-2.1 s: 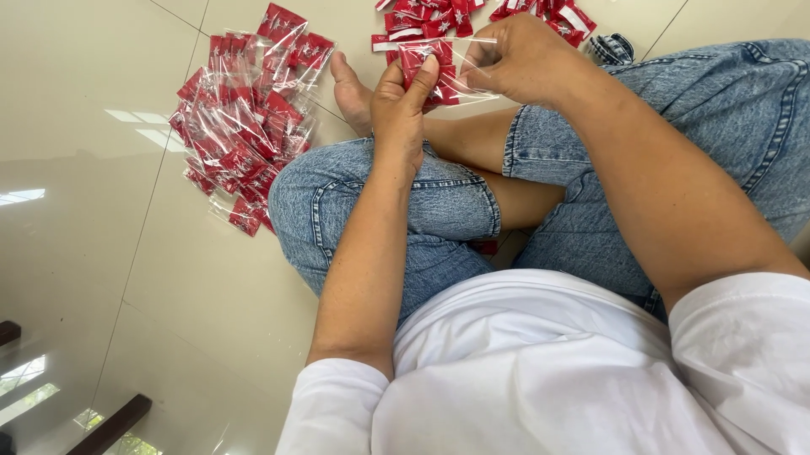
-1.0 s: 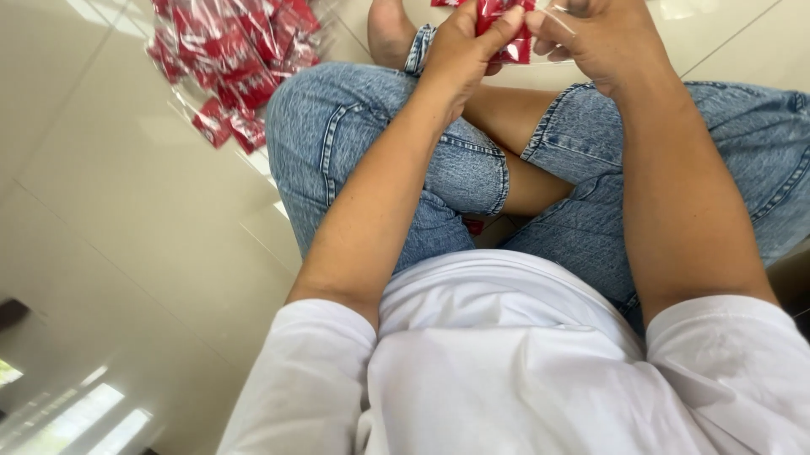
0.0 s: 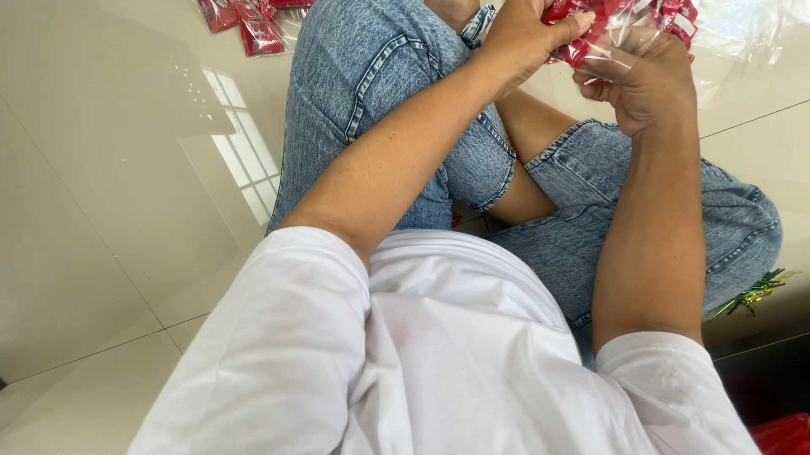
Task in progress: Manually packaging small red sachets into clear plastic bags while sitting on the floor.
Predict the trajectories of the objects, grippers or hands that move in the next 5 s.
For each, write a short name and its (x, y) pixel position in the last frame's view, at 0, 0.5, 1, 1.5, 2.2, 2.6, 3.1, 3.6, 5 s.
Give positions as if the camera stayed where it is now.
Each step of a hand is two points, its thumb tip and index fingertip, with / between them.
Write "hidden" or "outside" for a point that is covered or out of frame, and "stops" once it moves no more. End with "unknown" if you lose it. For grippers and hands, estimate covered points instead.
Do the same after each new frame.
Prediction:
clear plastic bag filled with red sachets: (595, 32) outside (619, 44) outside outside stops
clear plastic bag: hidden hidden hidden hidden hidden hidden hidden (780, 73) (591, 83)
left hand: (585, 20)/(579, 6) outside (559, 10)/outside (536, 26)/outside (546, 40)/(551, 22) (544, 51)/(541, 35) (552, 51)/(551, 33) (549, 58)/(550, 41) (578, 66)/(582, 63)
right hand: (592, 52)/(596, 45) outside (645, 43)/(648, 36) outside outside (724, 104)/(741, 106) (726, 107)/(744, 120) (771, 100)/(777, 106) (623, 71)/(649, 42)

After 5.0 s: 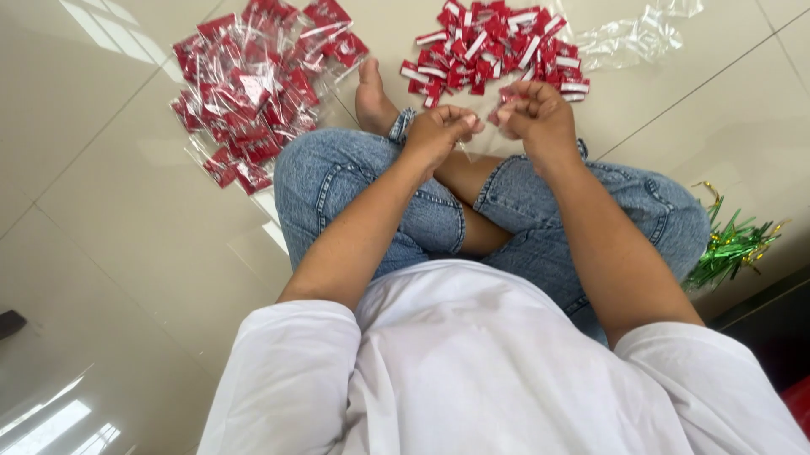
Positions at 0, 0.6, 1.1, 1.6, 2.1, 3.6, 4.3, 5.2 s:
clear plastic bag: (486, 129) (483, 127) (477, 112) (478, 101) (448, 125) (448, 122) (464, 54) outside
left hand: (471, 121)/(474, 117) (471, 123)/(463, 129) (454, 106)/(457, 99) (443, 93)/(446, 81) (436, 86)/(442, 75) (434, 88)/(440, 83) (447, 4)/(451, 10) outside
right hand: (503, 114)/(512, 89) (499, 104)/(508, 106) (498, 106)/(499, 96) (477, 121)/(469, 101) (450, 158)/(431, 113) (449, 160)/(427, 117) (460, 109)/(443, 36) (462, 81)/outside

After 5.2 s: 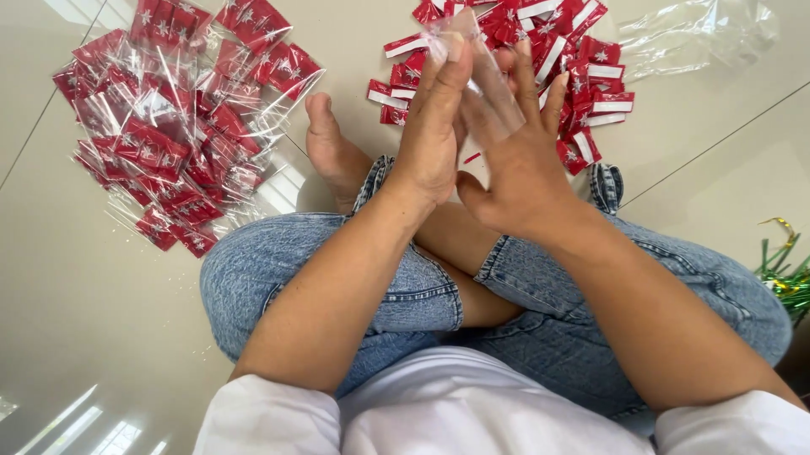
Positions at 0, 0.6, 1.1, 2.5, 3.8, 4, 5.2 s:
clear plastic bag: (475, 73) (515, 59) (541, 82) (535, 74) (562, 49) (554, 52) (510, 88)
left hand: (453, 63)/(470, 19) (466, 68)/(473, 65) (455, 215)/(434, 203) (449, 203)/(419, 187) (496, 158)/(457, 132) (516, 74)/(484, 40) (470, 42)/outside
right hand: (463, 175)/(459, 73) (592, 82)/(541, 58) (585, 79)/(564, 64) (601, 70)/(551, 53) (620, 60)/(551, 41) (622, 67)/(546, 58) (547, 134)/(535, 99)

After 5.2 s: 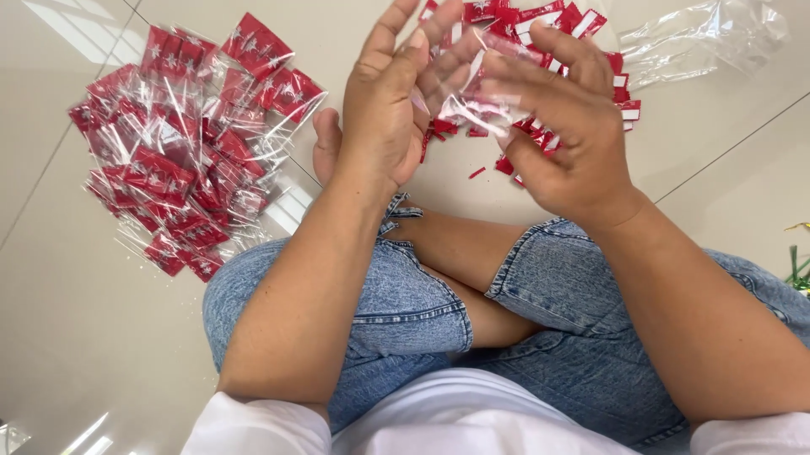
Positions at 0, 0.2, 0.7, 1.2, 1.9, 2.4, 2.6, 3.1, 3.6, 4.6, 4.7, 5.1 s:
clear plastic bag: (466, 86) (475, 71) (512, 67) (521, 66) (520, 67) (525, 59) (505, 77) (477, 110) (503, 60) (536, 73) (543, 77) (519, 107)
left hand: (419, 43)/outside (430, 37)/outside (482, 72)/(471, 24) (475, 64)/(481, 34) (470, 59)/(475, 33) (449, 43)/(465, 26) (459, 48)/(478, 37) (437, 43)/(455, 4) (446, 42)/(469, 22) (482, 73)/(481, 61) (491, 75)/(478, 47) (514, 126)/(528, 43)
right hand: (509, 130)/(487, 94) (549, 77)/(535, 49) (575, 80)/(564, 40) (579, 65)/(568, 49) (548, 94)/(546, 58) (549, 107)/(535, 73) (550, 116)/(512, 63) (459, 188)/(447, 103) (511, 135)/(519, 41) (571, 101)/(559, 69) (572, 95)/(547, 64) (558, 105)/(507, 76)

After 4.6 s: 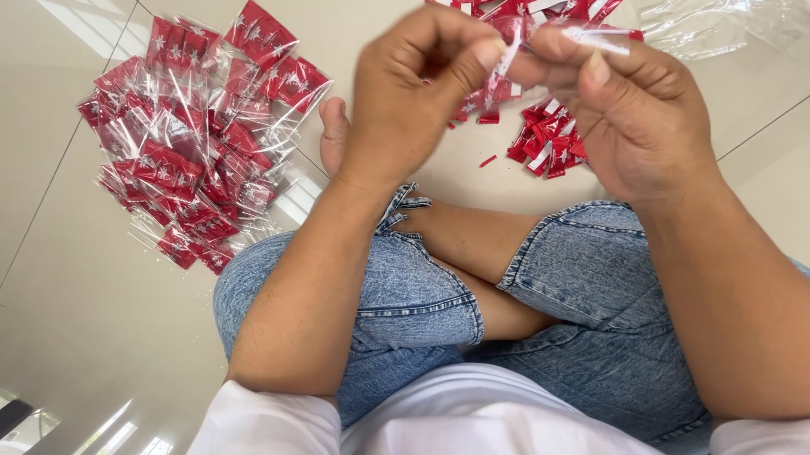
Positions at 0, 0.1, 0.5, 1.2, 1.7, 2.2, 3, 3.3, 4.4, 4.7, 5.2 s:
clear plastic bag: (551, 53) (558, 57) (531, 90) (516, 90) (516, 120) (500, 100) (525, 91) (516, 122) (512, 97) (494, 73) (480, 72)
left hand: (492, 53)/(490, 41) (502, 56)/(488, 25) (527, 111)/(542, 20) (495, 114)/(506, 28) (507, 141)/(525, 32) (445, 34)/outside (489, 108)/(494, 3) (502, 159)/(523, 40) (520, 130)/(506, 73) (500, 108)/(480, 60) (498, 108)/(480, 48)
right hand: (588, 84)/(576, 48) (590, 76)/(563, 42) (574, 88)/(519, 56) (508, 145)/(492, 110) (494, 153)/(478, 121) (484, 149)/(461, 101) (514, 129)/(499, 95) (521, 131)/(488, 136) (521, 110)/(512, 103) (551, 68)/(545, 56) (506, 106)/(505, 85)

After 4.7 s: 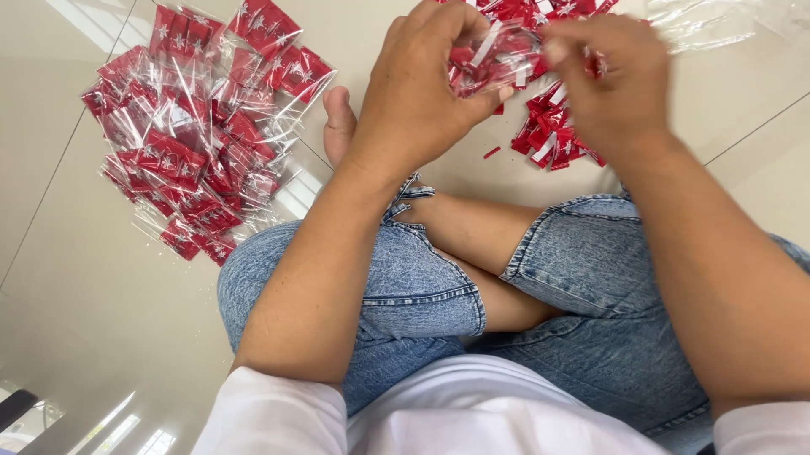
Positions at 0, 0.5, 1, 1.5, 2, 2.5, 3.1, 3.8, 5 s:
clear plastic bag: (496, 61) (482, 59) (469, 48) (523, 79) (525, 75) (533, 79) (537, 82) (542, 75) (458, 37)
small red sachet: hidden hidden (566, 4) (540, 48) (554, 41) (540, 53) (505, 59) (513, 38) hidden
left hand: (502, 96)/(482, 47) (501, 96)/(482, 34) (497, 85)/(470, 15) (520, 103)/(519, 24) (499, 57)/outside (506, 65)/(486, 1) (521, 77)/(509, 7) (502, 65)/outside (409, 2)/(420, 3)
right hand: (554, 56)/(548, 43) (509, 97)/(507, 75) outside (555, 50)/(580, 34) (566, 45)/(597, 28) (548, 71)/(568, 25) (524, 86)/(540, 21) (523, 77)/(547, 19) (513, 79)/(511, 54)

